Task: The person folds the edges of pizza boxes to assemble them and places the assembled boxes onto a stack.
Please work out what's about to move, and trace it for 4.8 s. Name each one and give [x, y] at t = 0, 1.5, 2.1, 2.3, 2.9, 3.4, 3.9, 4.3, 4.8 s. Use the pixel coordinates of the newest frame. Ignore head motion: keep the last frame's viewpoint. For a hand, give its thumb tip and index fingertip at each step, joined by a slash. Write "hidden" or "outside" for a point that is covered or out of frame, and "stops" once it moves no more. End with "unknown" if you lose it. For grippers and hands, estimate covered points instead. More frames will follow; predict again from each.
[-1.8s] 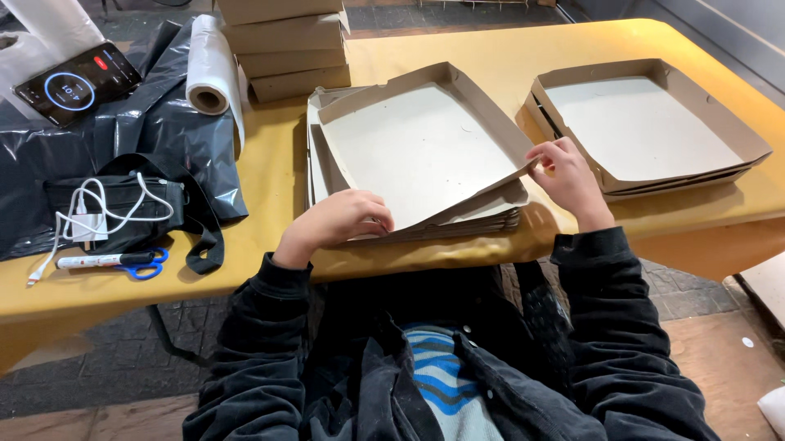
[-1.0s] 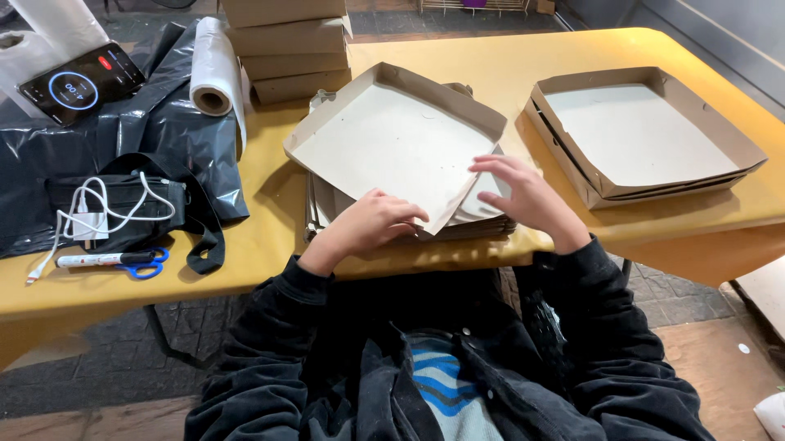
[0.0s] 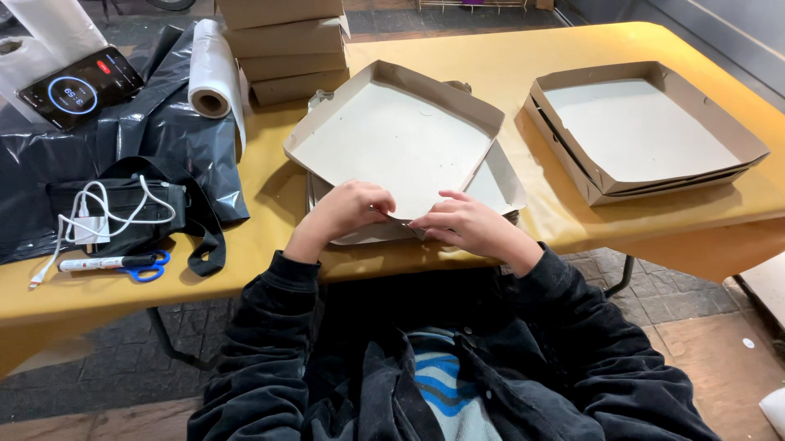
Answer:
cardboard pizza box tray: [394, 143] [410, 152] [434, 138] [470, 118] [611, 75] [695, 95] [686, 99] [679, 101] [674, 108]
left hand: [388, 221]/[388, 210] [304, 169]/[300, 148] [333, 172]/[344, 150] [375, 179]/[384, 183] [552, 161]/[541, 143] [646, 164]/[632, 149] [642, 174]/[630, 161] [631, 173]/[620, 159] [618, 199]/[619, 169]
right hand: [424, 235]/[416, 227] [455, 244]/[447, 233] [517, 191]/[516, 182] [568, 173]/[567, 167] [732, 136]/[730, 129] outside [741, 136]/outside [726, 140]/[768, 127] [708, 157]/[737, 149]

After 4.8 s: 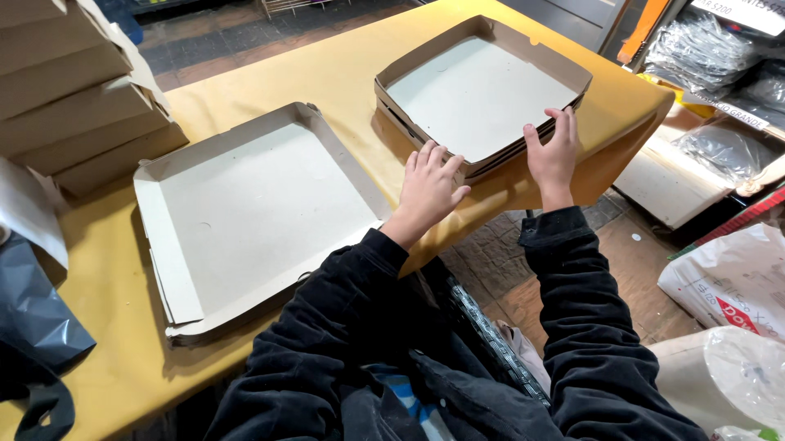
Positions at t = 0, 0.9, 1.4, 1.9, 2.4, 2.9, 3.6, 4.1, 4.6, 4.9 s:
cardboard pizza box tray: [482, 92] [466, 104] stops
cardboard pizza box tray: [258, 218] [259, 205] [260, 202] [262, 196] [262, 191] [259, 192] [258, 193] [262, 197] [268, 199] [259, 210]
left hand: [469, 189]/[461, 159] [304, 293]/[305, 257] [267, 289]/[270, 281] [261, 271]/[262, 268] [249, 266]/[248, 266] [251, 267]/[251, 265] [256, 268]/[258, 265] [220, 305]/[218, 296] [207, 327]/[218, 324] [274, 337]/[281, 335]
right hand: [528, 126]/[547, 112] [359, 238]/[351, 227] [369, 219]/[347, 228] [367, 220]/[360, 215] [368, 206]/[367, 202] [347, 205]/[352, 183] [347, 212]/[346, 197] [361, 227]/[358, 220] [371, 207]/[370, 198] [369, 189]/[363, 172]

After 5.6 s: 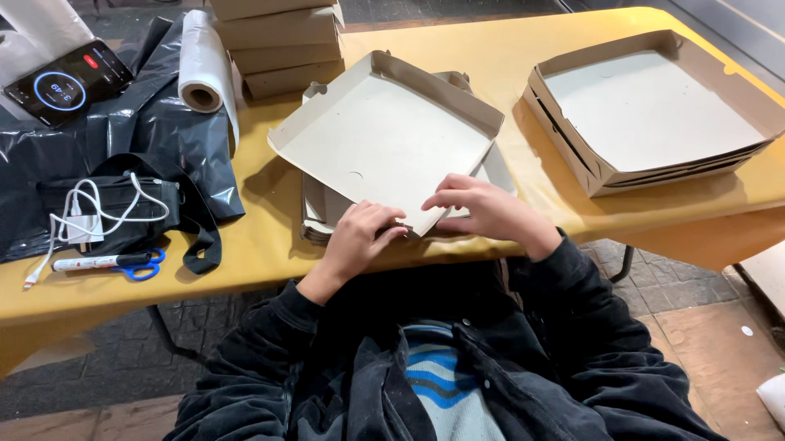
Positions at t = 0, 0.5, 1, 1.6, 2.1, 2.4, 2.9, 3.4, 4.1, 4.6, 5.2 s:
cardboard pizza box tray: [389, 145] [387, 139] [387, 138] [392, 140] [417, 150] [432, 146] [413, 146] [386, 153] [380, 146] stops
left hand: [407, 231]/[406, 216] [402, 232]/[409, 211] [388, 235]/[404, 203] [378, 221]/[388, 210] [353, 210]/[361, 196] [348, 212]/[351, 212] [384, 238]/[392, 232] [394, 249]/[415, 242] [396, 236]/[403, 235] [382, 237]/[401, 218] [380, 232]/[403, 203]
right hand: [437, 224]/[427, 208] [409, 238]/[409, 228] [403, 237]/[401, 229] [422, 238]/[420, 226] [493, 235]/[486, 226] [518, 214]/[513, 210] [518, 175]/[520, 159] [504, 167]/[491, 137] [418, 247]/[410, 236] [405, 240]/[397, 235] [406, 245]/[406, 234]

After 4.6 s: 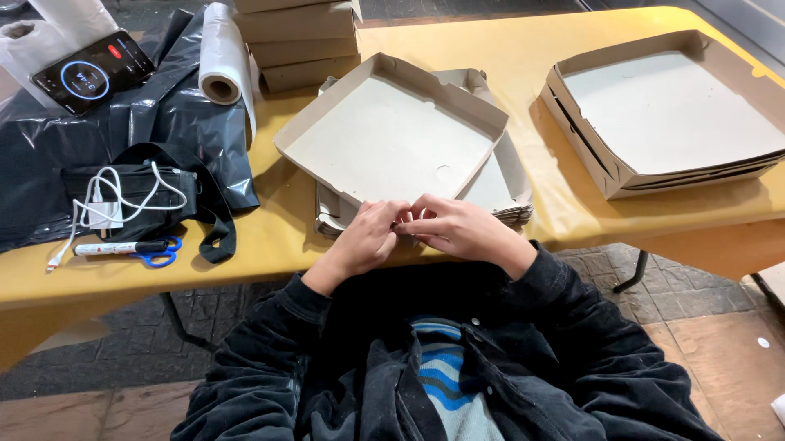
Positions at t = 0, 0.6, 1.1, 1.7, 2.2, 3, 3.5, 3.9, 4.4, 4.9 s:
cardboard pizza box tray: [392, 142] [392, 143] [404, 149] [449, 145] [441, 144] [404, 148] [406, 147] [406, 147] [406, 144] [412, 141]
left hand: [393, 234]/[412, 215] [391, 229]/[415, 201] [367, 223]/[380, 209] [356, 218]/[364, 197] [372, 222]/[372, 220] [396, 238]/[395, 233] [398, 240]/[394, 232] [403, 240]/[396, 232] [390, 232]/[403, 225] [394, 234]/[397, 227]
right hand: [416, 237]/[408, 233] [416, 243]/[417, 231] [461, 238]/[463, 229] [546, 199]/[540, 197] [546, 193]/[539, 192] [495, 175]/[481, 160] [409, 255]/[403, 241] [416, 260]/[409, 245] [408, 247]/[407, 235] [400, 247]/[414, 231]

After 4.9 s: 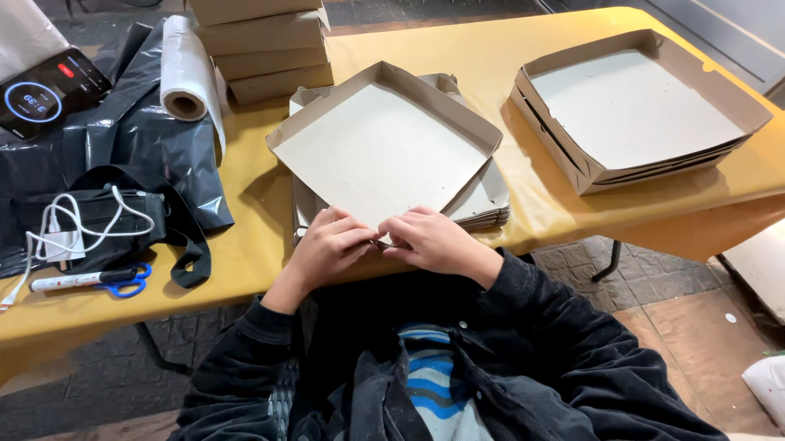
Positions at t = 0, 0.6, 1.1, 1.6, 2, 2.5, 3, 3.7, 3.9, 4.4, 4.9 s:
cardboard pizza box tray: [384, 149] [404, 166] [475, 142] [612, 66] [659, 80] [646, 94] stops
cardboard pizza box tray: [481, 196] [481, 196] [481, 196] [481, 196] [481, 196] [481, 196] [481, 196] [481, 196] [481, 196] [395, 150] [393, 149]
left hand: [373, 243]/[375, 236] [320, 219]/[319, 207] [374, 209]/[361, 201] [485, 175]/[483, 121] [490, 212]/[503, 168] [487, 225]/[499, 192] [460, 226]/[467, 209] [405, 233]/[413, 220] [403, 233]/[410, 224] [389, 213]/[409, 204] [397, 219]/[406, 216]
right hand: [379, 256]/[392, 239] [458, 255]/[459, 249] [554, 224]/[553, 222] [626, 179]/[633, 180] [631, 157]/[640, 152] [605, 158]/[616, 149] [566, 169]/[568, 151] [518, 196]/[507, 186] [512, 195]/[501, 185] [504, 188]/[495, 179] [503, 198]/[495, 187]

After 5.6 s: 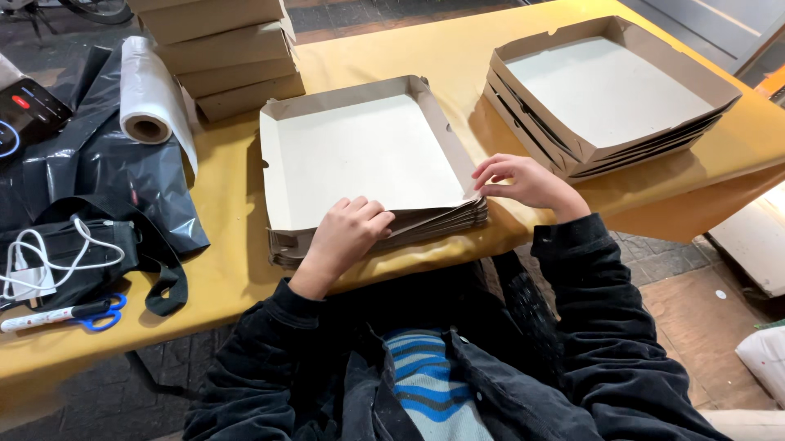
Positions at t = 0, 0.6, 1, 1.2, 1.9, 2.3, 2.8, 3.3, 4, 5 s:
cardboard pizza box tray: [363, 154] [359, 146] [362, 149] [360, 153] [357, 157] [354, 158] [355, 157] [362, 158] [373, 168] [362, 167]
left hand: [390, 226]/[386, 220] [383, 211]/[375, 224] [384, 210]/[382, 216] [381, 209]/[383, 211] [379, 209]/[388, 211] [382, 215]/[393, 213] [381, 215]/[391, 215] [364, 234]/[378, 209] [338, 264]/[339, 263] [418, 258]/[426, 252]
right hand: [479, 194]/[475, 190] [489, 195]/[470, 185] [479, 183]/[475, 180] [473, 174]/[474, 171] [460, 177]/[459, 163] [457, 181]/[449, 175] [466, 174]/[459, 170] [468, 188]/[466, 181] [492, 185]/[490, 178] [464, 181]/[463, 147]

